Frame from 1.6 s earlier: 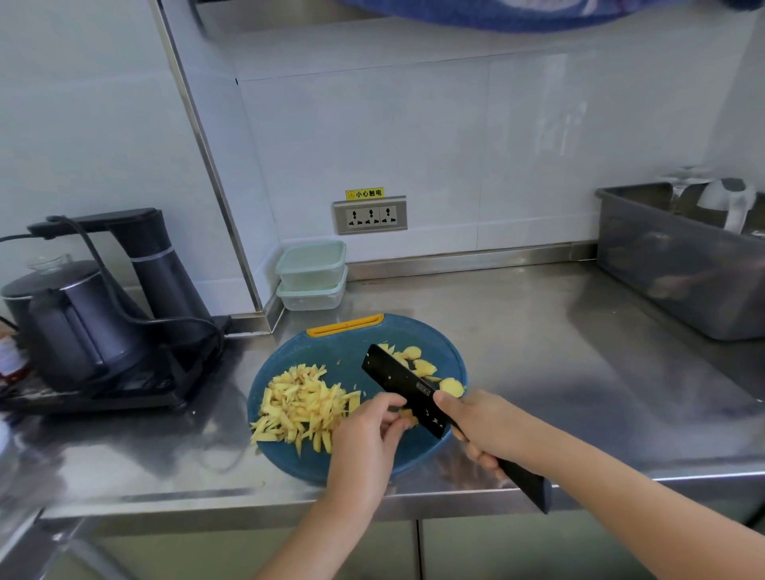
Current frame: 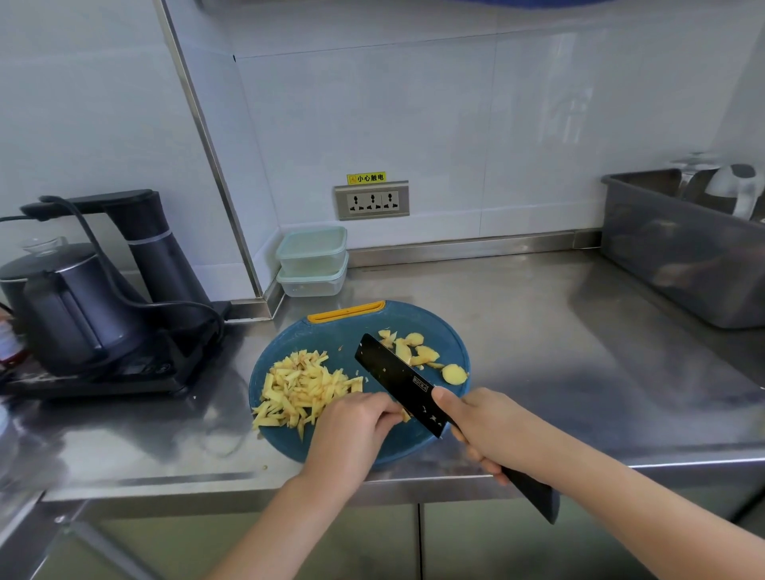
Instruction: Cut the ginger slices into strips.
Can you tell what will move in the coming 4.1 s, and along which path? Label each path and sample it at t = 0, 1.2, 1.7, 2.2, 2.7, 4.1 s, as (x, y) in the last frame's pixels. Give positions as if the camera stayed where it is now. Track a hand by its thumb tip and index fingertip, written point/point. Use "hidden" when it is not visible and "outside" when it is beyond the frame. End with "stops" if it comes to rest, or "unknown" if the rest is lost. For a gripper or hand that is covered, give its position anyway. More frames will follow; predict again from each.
black kitchen knife: (415, 390) (410, 390) (438, 375) (433, 371) (434, 374) (422, 386)
small bunch of ginger slices: (404, 414) (404, 413) (416, 401) (415, 402) (422, 396) (415, 405)
left hand: (401, 430)/(405, 421) (403, 414)/(406, 408) (412, 407)/(402, 410) (430, 411)/(419, 400) (417, 396)/(417, 398) (414, 409)/(418, 401)
right hand: (436, 396)/(452, 423) (444, 435)/(444, 396) (452, 375)/(478, 427) (452, 376)/(472, 422) (454, 377)/(470, 423) (438, 384)/(467, 429)

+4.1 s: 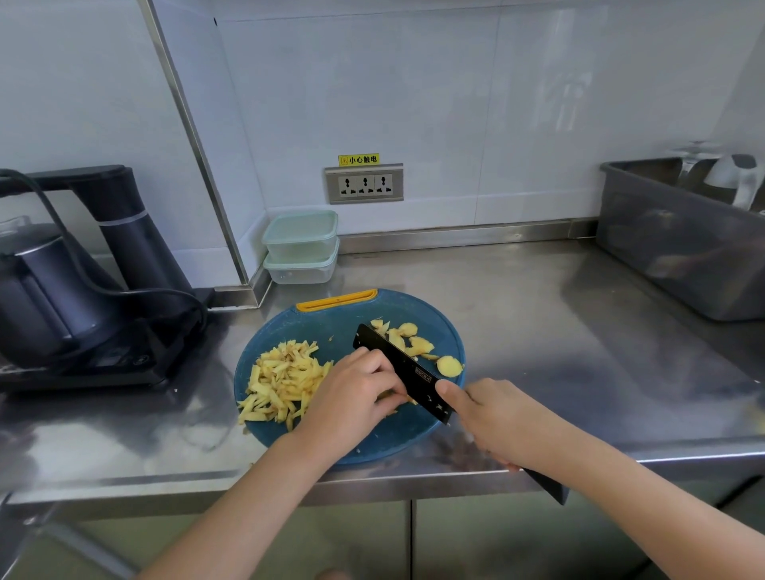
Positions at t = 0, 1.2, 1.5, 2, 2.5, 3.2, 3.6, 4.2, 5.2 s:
black kitchen knife: (418, 380) (456, 325) (456, 330) (457, 331) (474, 324) (437, 386) (430, 377) (452, 322) (454, 303)
small bunch of ginger slices: (410, 398) (425, 387) (433, 390) (416, 389) hidden hidden hidden hidden hidden
pile of ginger strips: (282, 383) (282, 383) (282, 383) (282, 383) (282, 383) (282, 383) (325, 406) (337, 364) (337, 364)
left hand: (409, 403)/(413, 395) (390, 397)/(399, 380) (433, 383)/(443, 358) (424, 393)/(433, 385) (377, 394)/(374, 398) (435, 448)/(449, 359) (359, 423)/(350, 350) (444, 368)/(454, 347) (411, 331)/(410, 326)
right hand: (435, 378)/(465, 425) (475, 327)/(495, 375) (475, 329)/(495, 378) (477, 329)/(498, 381) (492, 323)/(512, 374) (436, 403)/(479, 389) (457, 389)/(496, 367) (469, 338)/(502, 347) (464, 320)/(492, 324)

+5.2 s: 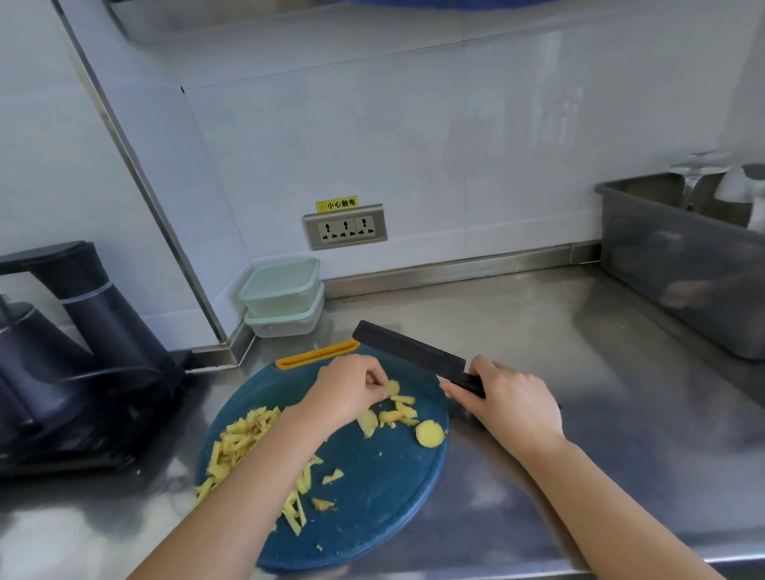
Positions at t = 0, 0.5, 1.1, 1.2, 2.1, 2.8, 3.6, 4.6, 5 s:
stack of round ginger slices: (429, 433) (429, 433) (428, 431) (427, 435) (411, 452) stops
left hand: (391, 390)/(390, 383) (393, 365)/(394, 364) (444, 427)/(439, 402) (440, 427)/(437, 403) (345, 367)/(354, 370) (405, 444)/(410, 448) (350, 403)/(365, 392) (376, 390)/(369, 390) (418, 430)/(427, 429)

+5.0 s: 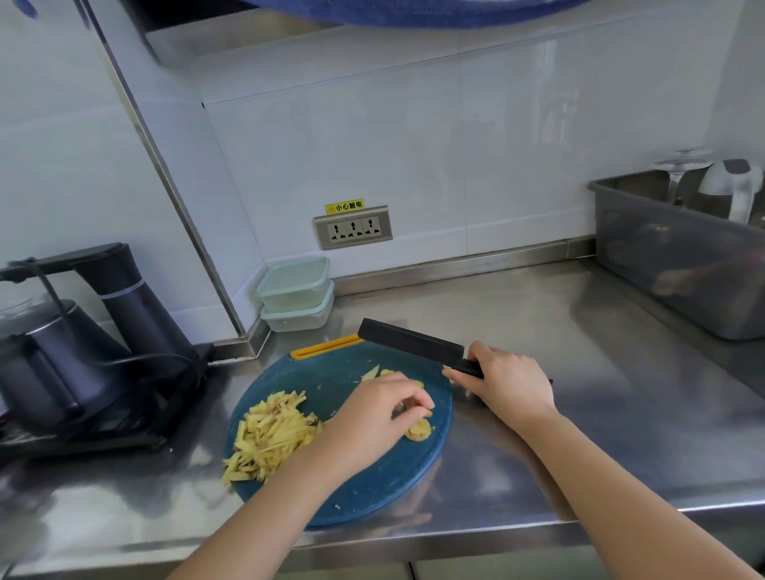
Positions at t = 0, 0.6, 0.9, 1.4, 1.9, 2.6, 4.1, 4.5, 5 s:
black kitchen knife: (434, 348) (433, 349) (423, 356) (407, 415) (392, 425) (399, 426) (394, 423) (375, 423) (392, 418)
stack of round ginger slices: (418, 428) (414, 427) (409, 434) (383, 444) (391, 443) stops
left hand: (423, 405)/(431, 404) (428, 433)/(428, 426) (426, 432)/(417, 427) (392, 450)/(392, 427) (394, 453)/(395, 438) (394, 468)/(399, 449) (391, 461)/(395, 448) (391, 463)/(394, 454) (389, 453)/(391, 451)
right hand: (444, 365)/(475, 363) (445, 366)/(475, 364) (436, 379)/(472, 384) (427, 401)/(463, 441) (412, 434)/(445, 469) (420, 423)/(467, 453) (420, 418)/(467, 450) (394, 426)/(430, 459) (415, 414)/(446, 461)

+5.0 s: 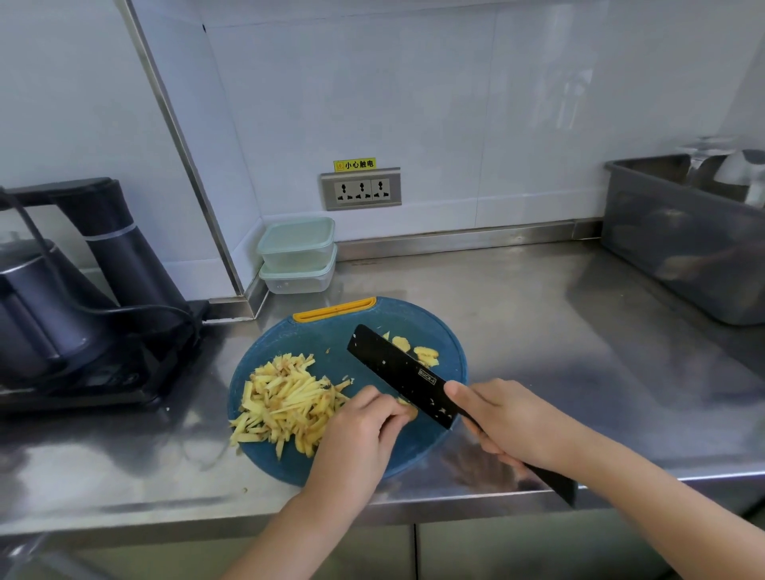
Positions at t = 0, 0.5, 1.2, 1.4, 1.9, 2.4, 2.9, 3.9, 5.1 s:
black kitchen knife: (418, 384) (414, 393) (421, 379) (413, 391) (401, 390) (413, 390) (402, 396) (409, 382) (424, 350)
stack of round ginger slices: (406, 408) (404, 413) (408, 408) (406, 418) (403, 415) (400, 413) (396, 414) hidden (392, 397)
left hand: (408, 419)/(410, 417) (409, 424)/(408, 422) (411, 420)/(405, 421) (410, 421)/(406, 420) (407, 423)/(406, 423) (404, 420)/(403, 418) (406, 418)/(405, 416) (401, 419)/(400, 415) (378, 393)/(388, 363)
right hand: (443, 381)/(474, 428) (436, 390)/(470, 436) (441, 379)/(468, 426) (437, 387)/(470, 435) (423, 394)/(448, 440) (432, 389)/(456, 439) (422, 393)/(446, 440) (427, 385)/(448, 436) (446, 348)/(484, 398)

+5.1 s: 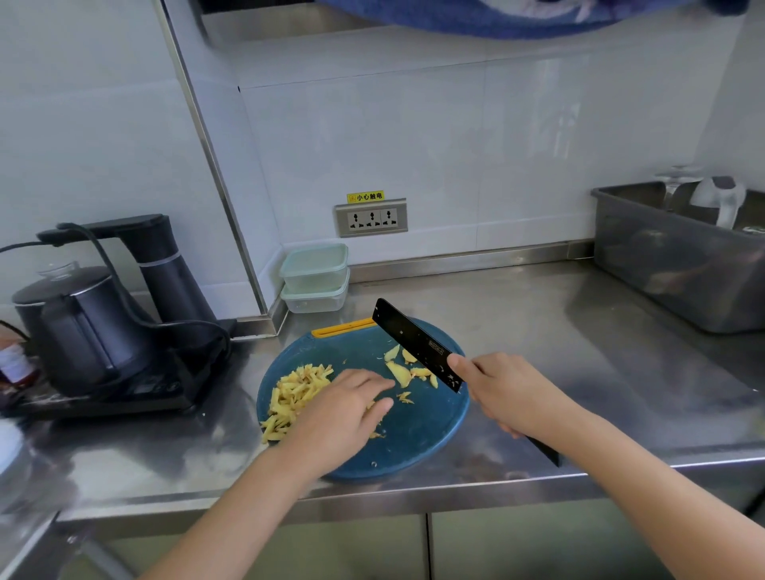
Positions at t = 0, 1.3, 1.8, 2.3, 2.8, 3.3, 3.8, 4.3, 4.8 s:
black kitchen knife: (430, 354) (444, 349) (465, 346) (463, 339) stops
long ginger slice: (399, 373) (399, 373) (399, 365) (416, 394) (403, 403) (403, 403) (412, 400) stops
pile of ginger strips: (295, 398) (344, 422) (342, 381) stops
left hand: (391, 393)/(399, 368) (365, 381)/(341, 340) (402, 385)/(398, 383) (418, 399)/(427, 399) (416, 361)/(423, 355) (402, 355)/(399, 350) (409, 381)/(407, 378) (423, 395)/(417, 376) (417, 387)/(428, 386)
right hand: (450, 352)/(484, 394) (458, 366)/(495, 366) (473, 355)/(501, 359) (471, 356)/(499, 358) stops

